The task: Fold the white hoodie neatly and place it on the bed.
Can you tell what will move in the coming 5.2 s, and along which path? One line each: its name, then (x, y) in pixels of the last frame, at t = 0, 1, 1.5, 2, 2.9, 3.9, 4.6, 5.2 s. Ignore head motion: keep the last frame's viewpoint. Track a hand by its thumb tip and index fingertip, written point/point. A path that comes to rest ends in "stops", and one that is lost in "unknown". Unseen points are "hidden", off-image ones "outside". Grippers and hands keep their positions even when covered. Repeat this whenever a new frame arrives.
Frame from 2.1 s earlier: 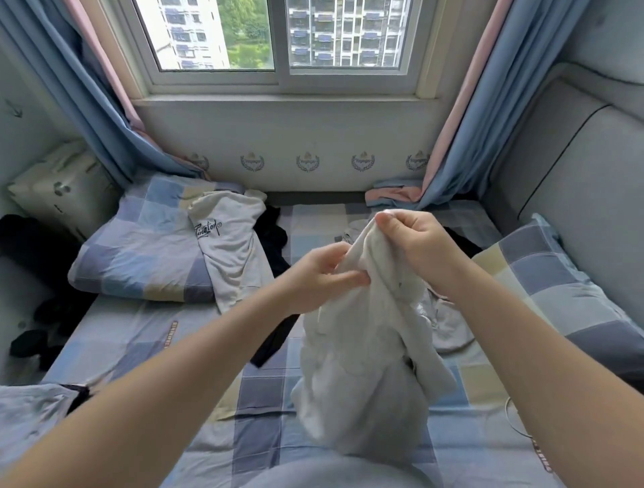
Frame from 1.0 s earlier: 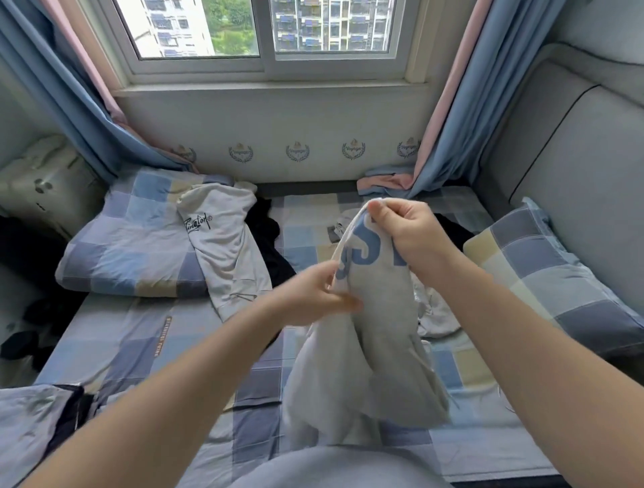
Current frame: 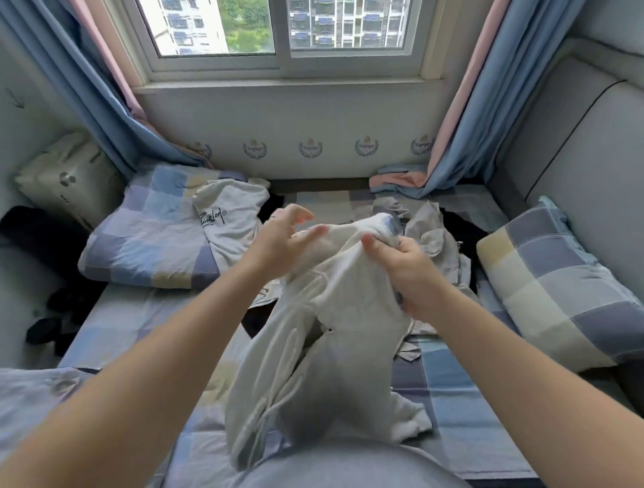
white zip hoodie with blue lettering: (337, 337) (334, 330) (335, 323) (371, 325) (278, 274) outside (236, 362) (296, 257)
left hand: (329, 228)/(316, 224) (362, 233)/(359, 233) (322, 285)/(311, 270) (319, 313)/(325, 312) (193, 118)/(214, 111) unknown
right hand: (360, 235)/(355, 254) (389, 291)/(412, 245) (371, 221)/(357, 234) (442, 220)/(434, 224) (376, 239)/(375, 229) unknown

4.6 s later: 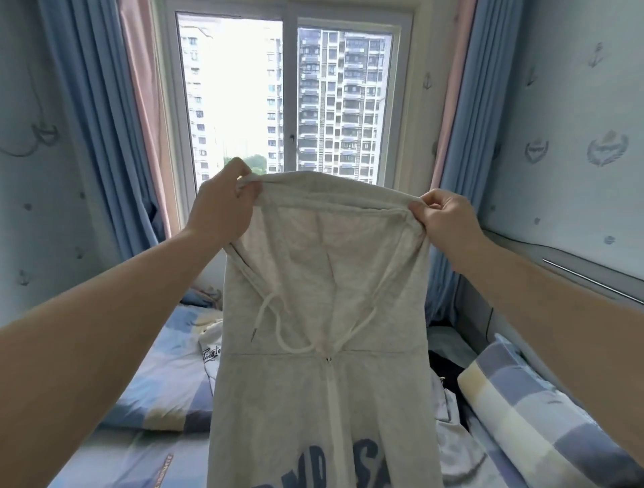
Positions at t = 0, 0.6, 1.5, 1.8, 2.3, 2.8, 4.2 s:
white zip hoodie with blue lettering: (327, 372) (303, 381) (310, 477) (309, 478) outside outside outside
left hand: (256, 178)/(252, 183) (288, 309)/(280, 302) outside outside outside outside outside
right hand: (410, 200)/(410, 211) (327, 313)/(340, 310) outside outside outside outside outside

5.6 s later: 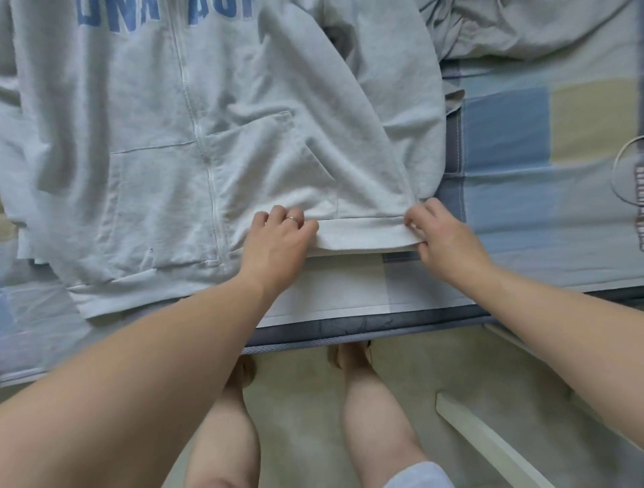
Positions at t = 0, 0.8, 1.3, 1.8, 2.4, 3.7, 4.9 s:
white zip hoodie with blue lettering: (206, 121) (205, 89) (211, 45) outside outside (131, 51) outside
left hand: (280, 250)/(295, 239) (356, 199)/(364, 160) (381, 151)/(374, 132) (532, 65)/(545, 4) (547, 82)/(553, 74) outside outside
right hand: (427, 240)/(411, 227) (412, 157)/(440, 150) (544, 100)/(540, 108) outside outside (30, 24)/outside outside

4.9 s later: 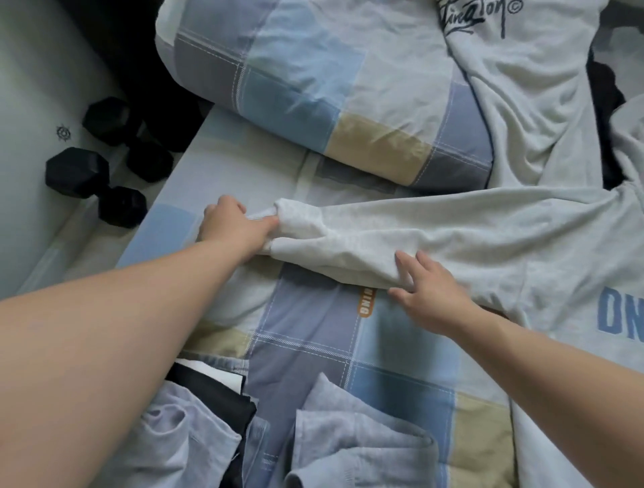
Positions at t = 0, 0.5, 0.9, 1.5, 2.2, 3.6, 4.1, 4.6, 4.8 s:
white zip hoodie with blue lettering: (563, 292) (546, 276) (548, 275) (548, 278) (574, 306) outside outside outside outside
left hand: (278, 217)/(245, 214) (277, 219)/(245, 222) (233, 170)/(229, 177) (253, 239)/(236, 211) (306, 313)/(306, 234) outside outside outside outside
right hand: (391, 287)/(397, 254) (388, 291)/(385, 276) (381, 279)/(383, 262) (371, 303)/(384, 311) (347, 290)/(353, 254) outside outside outside outside

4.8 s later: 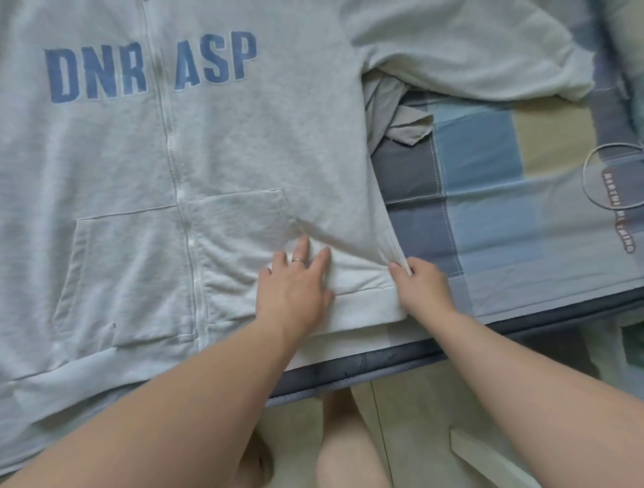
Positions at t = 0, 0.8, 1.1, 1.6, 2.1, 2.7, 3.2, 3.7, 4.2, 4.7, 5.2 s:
white zip hoodie with blue lettering: (176, 166) (199, 143) (199, 152) (205, 168) (175, 78) (175, 78) outside outside outside (117, 8) (157, 72)
left hand: (332, 287)/(324, 248) (351, 252)/(343, 216) (348, 264)/(355, 213) (367, 311)/(377, 264) (296, 151)/(279, 104) outside outside outside outside outside (161, 1)/outside
right hand: (394, 260)/(402, 281) (403, 219)/(408, 231) (378, 266)/(382, 262) (410, 313)/(419, 313) (392, 152)/(404, 114) outside outside outside outside outside (169, 19)/outside

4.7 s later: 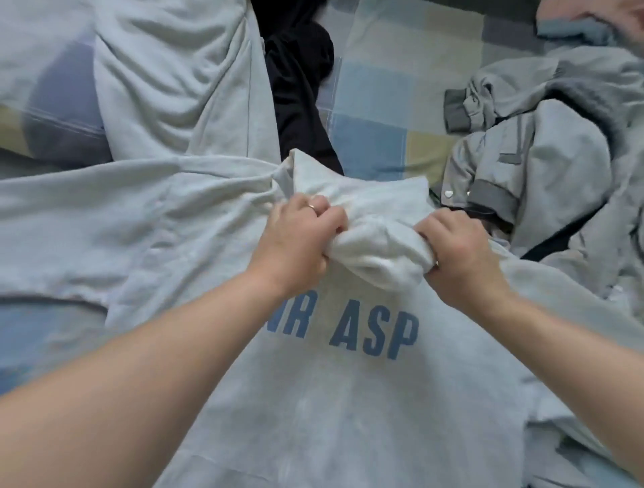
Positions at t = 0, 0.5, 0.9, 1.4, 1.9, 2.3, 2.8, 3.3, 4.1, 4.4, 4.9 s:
white zip hoodie with blue lettering: (332, 337) (327, 362) (320, 353) (315, 347) (318, 368) (334, 409) (527, 380) (558, 395) (322, 419) (174, 371) (23, 258)
left hand: (314, 251)/(335, 230) (352, 271)/(352, 241) (341, 290)/(339, 248) (323, 355)/(309, 302) (324, 355)/(310, 301) (333, 376)/(313, 321) outside outside (301, 311)/(307, 298) outside outside
right hand: (425, 257)/(421, 240) (355, 302)/(368, 253) (341, 348)/(362, 289) (354, 374)/(380, 324) (353, 371)/(379, 322) (442, 473)/(436, 413) outside outside (388, 362)/(367, 302) (62, 292)/(70, 262) outside

